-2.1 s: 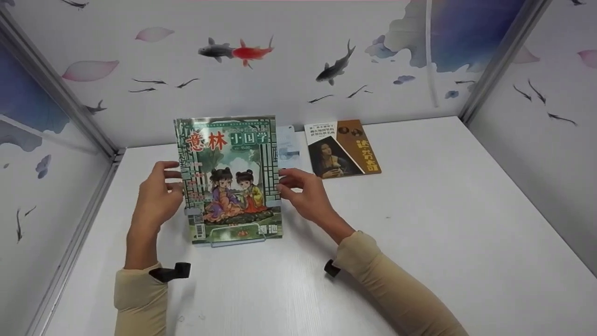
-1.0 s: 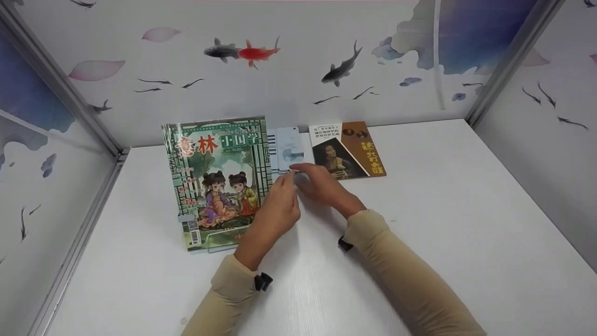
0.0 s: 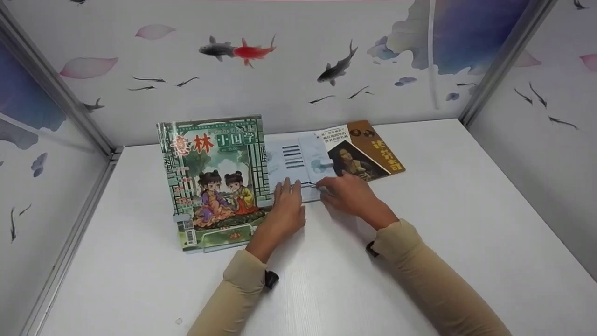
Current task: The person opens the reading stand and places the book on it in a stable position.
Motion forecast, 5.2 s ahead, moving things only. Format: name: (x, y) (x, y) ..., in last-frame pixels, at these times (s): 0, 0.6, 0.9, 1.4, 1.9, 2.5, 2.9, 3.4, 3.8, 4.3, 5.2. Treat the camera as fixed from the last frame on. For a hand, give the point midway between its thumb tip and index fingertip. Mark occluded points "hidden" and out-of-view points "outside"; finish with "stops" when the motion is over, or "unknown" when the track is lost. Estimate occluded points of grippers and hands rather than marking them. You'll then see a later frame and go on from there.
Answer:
light blue reading stand: (296, 168) (312, 186) (311, 186) (313, 188) (315, 192) (316, 192) stops
left hand: (306, 195) (316, 216) (316, 218) (313, 213) (311, 217) (312, 220) (314, 224) (316, 228) (322, 216) (309, 197) (307, 196)
right hand: (324, 192) (345, 211) (341, 213) (341, 214) (342, 220) (343, 220) (344, 223) (347, 226) (347, 223) (369, 189) (364, 192)

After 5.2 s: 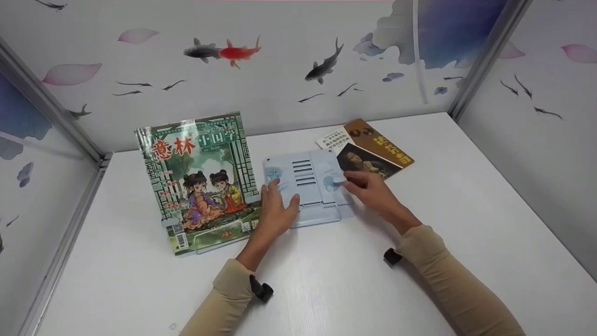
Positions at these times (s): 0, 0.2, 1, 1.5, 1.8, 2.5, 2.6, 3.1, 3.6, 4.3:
light blue reading stand: (305, 186) (306, 185) (315, 190) (319, 193) (321, 195) (324, 201) (325, 203) (328, 207) (328, 207) (333, 201)
left hand: (293, 188) (290, 186) (293, 186) (295, 188) (294, 191) (295, 193) (297, 191) (324, 217) (307, 221) (301, 192)
right hand: (348, 179) (349, 179) (356, 181) (359, 183) (359, 185) (362, 189) (364, 192) (364, 183) (370, 189) (376, 223)

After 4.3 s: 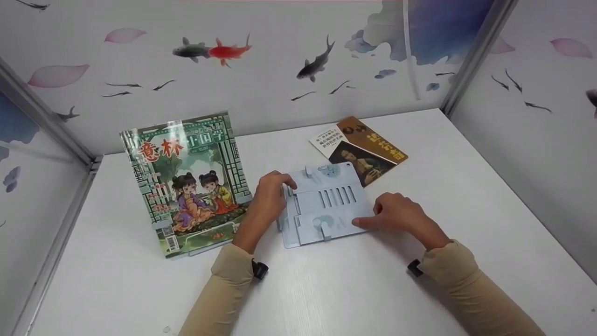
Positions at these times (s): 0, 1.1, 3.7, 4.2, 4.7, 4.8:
light blue reading stand: (326, 201) (318, 199) (319, 197) (321, 198) (314, 194) (310, 192)
left hand: (294, 191) (372, 218) (382, 222) (383, 226) (371, 212) (365, 208)

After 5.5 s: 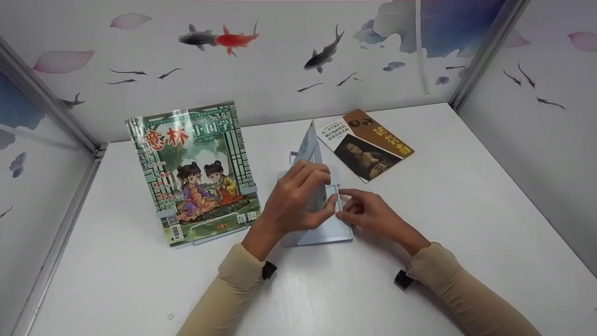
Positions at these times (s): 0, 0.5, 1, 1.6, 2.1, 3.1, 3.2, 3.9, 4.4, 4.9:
light blue reading stand: (310, 182) (304, 191) (301, 190) (300, 188) (301, 187) (306, 185) (308, 186) (314, 184) stops
left hand: (336, 191) (321, 194) (317, 192) (313, 184) (316, 188) (326, 189) (329, 190) (343, 195) (346, 195) (343, 186)
right hand: (340, 204) (341, 214) (344, 209) (336, 203) (329, 204) (333, 199) stops

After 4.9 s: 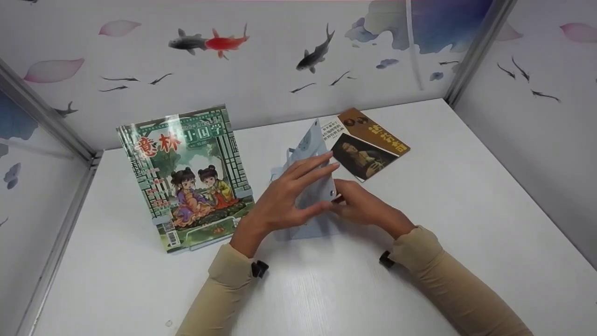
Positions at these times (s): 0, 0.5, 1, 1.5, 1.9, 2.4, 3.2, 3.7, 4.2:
light blue reading stand: (312, 186) (310, 183) (309, 183) (310, 182) (312, 177) (313, 177) (306, 171) (301, 169) (301, 164)
left hand: (338, 187) (303, 153) (299, 154) (300, 155) (294, 155) (288, 156) (281, 166) (281, 179) (284, 182)
right hand: (325, 199) (311, 208) (308, 203) (315, 199) (332, 190) (338, 193) (345, 186) (346, 174) (346, 162)

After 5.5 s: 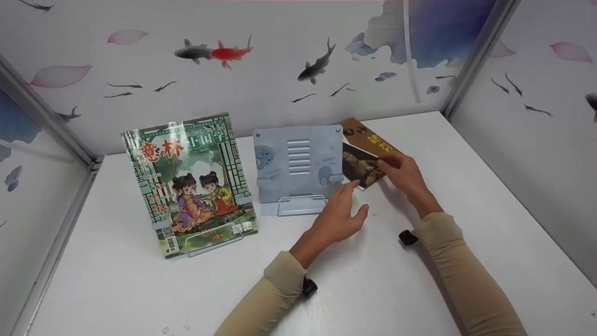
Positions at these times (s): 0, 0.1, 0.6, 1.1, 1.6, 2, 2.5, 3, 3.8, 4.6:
brown and white Da Vinci book: (363, 153) (363, 153) (362, 151) (363, 155) (375, 167) (385, 175) (388, 180) (393, 166) (363, 116) (296, 123)
left hand: (366, 194) (368, 190) (373, 183) (368, 176) (368, 180) (367, 192) (365, 197) (369, 186) (326, 151) (266, 155)
right hand: (382, 161) (384, 160) (386, 157) (394, 162) (414, 172) (419, 178) (422, 188) (428, 179) (401, 136) (345, 144)

